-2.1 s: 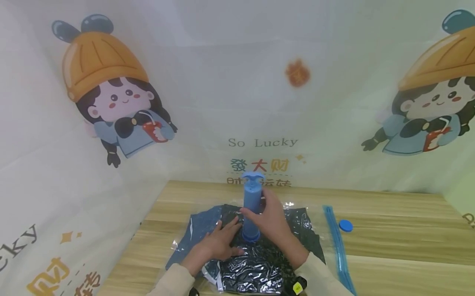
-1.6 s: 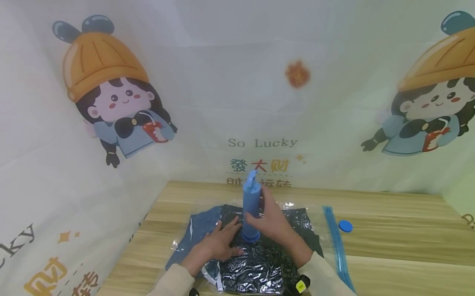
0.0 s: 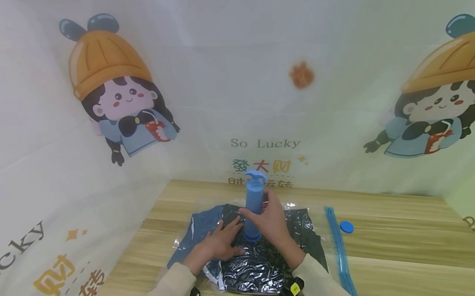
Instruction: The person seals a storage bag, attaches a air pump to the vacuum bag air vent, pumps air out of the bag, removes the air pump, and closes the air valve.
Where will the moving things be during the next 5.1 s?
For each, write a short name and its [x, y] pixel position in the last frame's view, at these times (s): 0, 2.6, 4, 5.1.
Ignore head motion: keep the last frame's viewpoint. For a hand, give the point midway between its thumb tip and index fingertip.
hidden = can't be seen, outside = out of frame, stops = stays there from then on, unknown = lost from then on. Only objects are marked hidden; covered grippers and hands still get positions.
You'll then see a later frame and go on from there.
blue hand air pump: [254, 207] [383, 238] stops
round blue valve cap: [347, 227] [346, 225] [256, 226] [250, 232]
right hand: [243, 195] [330, 219] [248, 221] [243, 227]

